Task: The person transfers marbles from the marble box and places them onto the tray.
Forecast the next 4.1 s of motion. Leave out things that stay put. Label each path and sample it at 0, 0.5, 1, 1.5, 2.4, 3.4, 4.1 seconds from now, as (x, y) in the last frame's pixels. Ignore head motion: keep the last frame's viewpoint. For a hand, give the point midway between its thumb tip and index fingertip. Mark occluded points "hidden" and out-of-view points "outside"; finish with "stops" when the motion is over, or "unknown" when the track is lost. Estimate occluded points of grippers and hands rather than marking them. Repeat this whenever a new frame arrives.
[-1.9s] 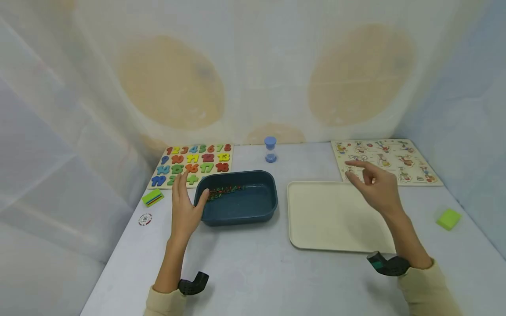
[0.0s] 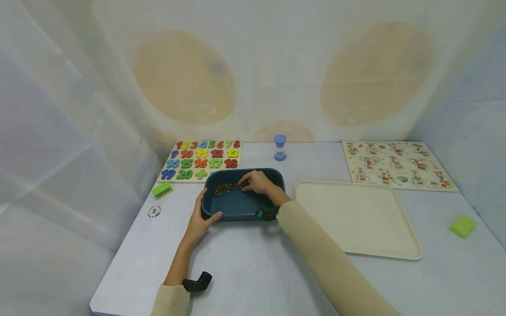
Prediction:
green glass marble: hidden (240, 186) (269, 179) (343, 198) (311, 238) stops
red glass marble: hidden hidden hidden hidden hidden (237, 188) (334, 190)
right hand: (241, 187) (242, 187) (271, 180) (343, 200) (247, 181) (238, 188) (335, 191)

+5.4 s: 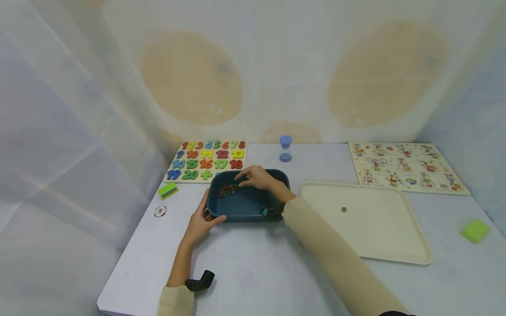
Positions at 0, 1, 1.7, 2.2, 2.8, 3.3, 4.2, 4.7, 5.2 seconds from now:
brown-red glass marble: hidden (235, 185) (343, 199) (318, 231) stops
red glass marble: hidden hidden hidden hidden hidden (249, 187) (332, 189) (348, 208) (348, 208)
right hand: (238, 183) (240, 185) (343, 199) (322, 185) (249, 183) (249, 188) (333, 191) (336, 193) (260, 176)

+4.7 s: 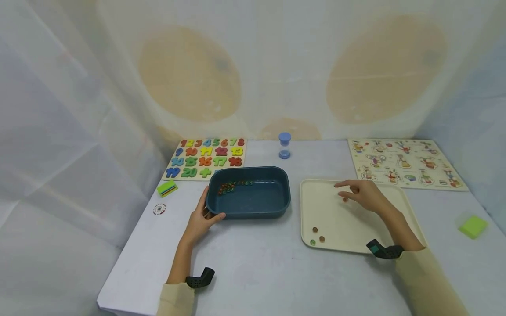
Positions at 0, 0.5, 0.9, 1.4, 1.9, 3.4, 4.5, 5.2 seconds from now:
green glass marble: hidden hidden hidden (251, 183) (310, 177) (327, 242) stops
green glass marble: hidden hidden hidden hidden hidden hidden (293, 172) (339, 212)
right hand: (335, 190) (259, 174) (251, 183) (252, 182) (310, 179) (248, 182) (294, 176) (340, 194)

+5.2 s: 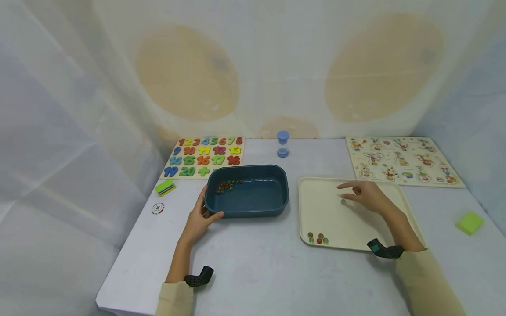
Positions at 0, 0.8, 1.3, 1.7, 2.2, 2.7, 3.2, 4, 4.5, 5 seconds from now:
orange-red glass marble: hidden hidden (241, 182) (276, 174) (342, 198) (346, 202) stops
green glass marble: hidden hidden hidden hidden hidden hidden hidden (229, 187) (230, 185) (280, 171)
right hand: (338, 192) (240, 179) (242, 182) (279, 177) (343, 200) (326, 189) (246, 171) (231, 188) (232, 186) (282, 173)

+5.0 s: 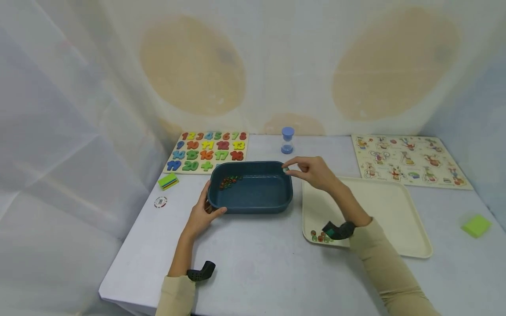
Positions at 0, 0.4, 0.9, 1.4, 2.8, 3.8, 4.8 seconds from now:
green glass marble: (285, 169) (344, 185) (330, 233) stops
brownish glass marble: hidden hidden hidden hidden (264, 168) (347, 196) (344, 203)
right hand: (286, 171) (343, 185) (346, 188) (273, 168) (264, 171) (346, 198) (248, 169)

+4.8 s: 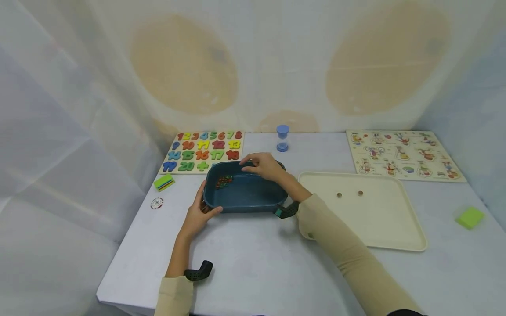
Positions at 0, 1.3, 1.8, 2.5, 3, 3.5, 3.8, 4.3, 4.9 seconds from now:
red glass marble: hidden (236, 174) (311, 183) (321, 198) (321, 198) (321, 198) (321, 198) (321, 198) hidden
green glass marble: hidden hidden hidden hidden hidden (243, 175) (248, 169) (331, 183) hidden
right hand: (244, 168) (244, 174) (317, 181) (315, 179) (251, 169) (243, 176) (252, 170) (328, 182) (277, 164)

